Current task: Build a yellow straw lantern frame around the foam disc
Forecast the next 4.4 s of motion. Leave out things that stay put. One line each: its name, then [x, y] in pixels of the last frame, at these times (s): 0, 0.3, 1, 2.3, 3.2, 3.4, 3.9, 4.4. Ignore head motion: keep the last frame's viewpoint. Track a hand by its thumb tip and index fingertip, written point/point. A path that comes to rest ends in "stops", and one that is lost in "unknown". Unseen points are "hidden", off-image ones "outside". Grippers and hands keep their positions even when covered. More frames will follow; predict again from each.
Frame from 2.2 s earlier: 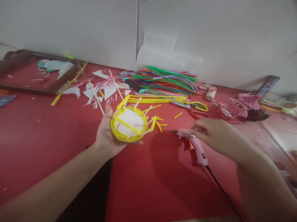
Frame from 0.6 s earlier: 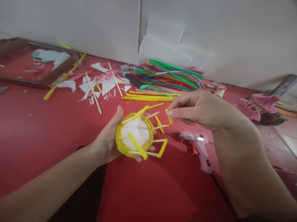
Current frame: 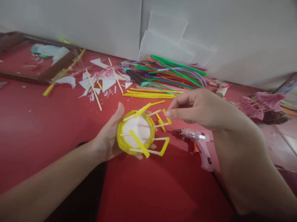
left hand: [126, 107]/[157, 120] [126, 107]/[156, 123] [126, 107]/[156, 125] [126, 104]/[155, 127] [125, 103]/[155, 124] [126, 104]/[154, 127] [126, 106]/[154, 126] [122, 102]/[153, 117]

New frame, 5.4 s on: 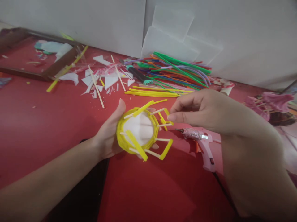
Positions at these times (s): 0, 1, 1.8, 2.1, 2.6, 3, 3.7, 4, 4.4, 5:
yellow straw lantern frame with foam disc: [138, 131] [132, 118] [132, 126] [146, 141] [153, 147] [153, 147] [154, 145] [154, 147] [154, 147] [159, 147]
short yellow straw piece: [169, 117] [159, 115] [162, 122] [175, 128] [184, 137] [185, 141] [169, 163] [171, 167] [170, 170] [191, 151]
left hand: [125, 100]/[157, 113] [123, 104]/[142, 103] [127, 109]/[144, 107] [142, 121]/[158, 114] [142, 127]/[159, 118] [141, 129]/[157, 118] [138, 144]/[149, 109] [143, 148]/[149, 109] [140, 149]/[147, 110] [129, 133]/[150, 111]
right hand: [163, 118]/[174, 123] [188, 95]/[178, 93] [166, 155]/[169, 141] [164, 154]/[166, 148] [175, 146]/[169, 146] [173, 146]/[168, 147] [177, 153]/[169, 152] [176, 154]/[170, 152] [178, 154]/[170, 155] [182, 150]/[176, 151]

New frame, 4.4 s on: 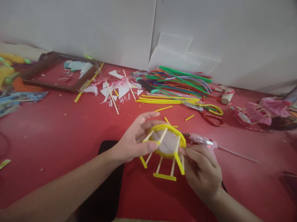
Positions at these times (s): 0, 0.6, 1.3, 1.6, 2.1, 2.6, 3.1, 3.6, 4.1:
yellow straw lantern frame with foam disc: [165, 146] [169, 146] [166, 147] [165, 147] [168, 145] [171, 136] [169, 135] stops
short yellow straw piece: [179, 163] [196, 148] [185, 139] [185, 139] [193, 137] [200, 135] [194, 142] [194, 143] [196, 144]
left hand: [156, 145]/[158, 115] [149, 132]/[160, 116] [158, 129]/[161, 126] [157, 128]/[161, 126] [152, 117]/[160, 122] [148, 123]/[155, 125] [172, 156]/[166, 118] [169, 160]/[161, 116] [172, 163]/[163, 115]
right hand: [185, 153]/[178, 152] [188, 149]/[183, 150] [182, 147]/[178, 148] [183, 148]/[179, 149] [184, 147]/[182, 150] [185, 146]/[183, 147] [181, 149]/[178, 148] stops

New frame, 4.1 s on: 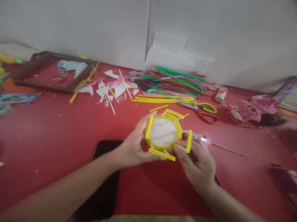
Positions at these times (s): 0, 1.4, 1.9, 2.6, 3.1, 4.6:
yellow straw lantern frame with foam disc: [164, 133] [148, 118] [147, 118] [150, 127] [150, 128] [145, 126]
pink hot glue gun: [201, 139] [200, 143] [237, 130] [206, 142] [201, 146] [202, 143]
short yellow straw piece: [189, 141] [171, 111] [170, 116] hidden hidden hidden
left hand: [167, 160]/[158, 114] [134, 115]/[153, 115] [136, 111]/[147, 112] [140, 112]/[152, 120] [138, 112]/[153, 120] [137, 111]/[148, 117]
right hand: [176, 147]/[172, 145] [206, 156]/[211, 160] [214, 141]/[217, 141] [190, 155]/[187, 151] [187, 158]/[186, 158] [187, 156]/[185, 151]

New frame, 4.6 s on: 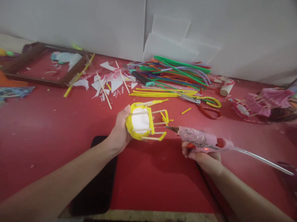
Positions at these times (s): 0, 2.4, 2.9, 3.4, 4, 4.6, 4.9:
yellow straw lantern frame with foam disc: [142, 121] [137, 117] [137, 117] [136, 117] [130, 109] [136, 106] [135, 106]
pink hot glue gun: [203, 140] hidden hidden hidden [188, 146] [185, 149] [185, 149]
left hand: [132, 105]/[146, 112] [118, 111]/[132, 100] [119, 110]/[132, 100] [117, 109]/[131, 99] [116, 99]/[136, 98] [118, 97]/[136, 97] [119, 97]/[138, 97]

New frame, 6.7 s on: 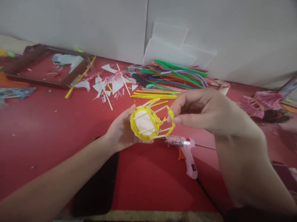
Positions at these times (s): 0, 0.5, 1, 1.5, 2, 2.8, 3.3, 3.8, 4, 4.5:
short yellow straw piece: [172, 115] [179, 100] [185, 95] [181, 97] [184, 94] [165, 125] [161, 130] [160, 133] [159, 134] [160, 131]
right hand: [171, 121]/[176, 119] [174, 108]/[174, 96] [179, 101]/[184, 97] [175, 101]/[178, 90] [178, 96]/[180, 91] [165, 131]/[168, 134] [163, 135]/[165, 137] [163, 137]/[165, 140] [163, 138]/[164, 141] [168, 135]/[164, 138]

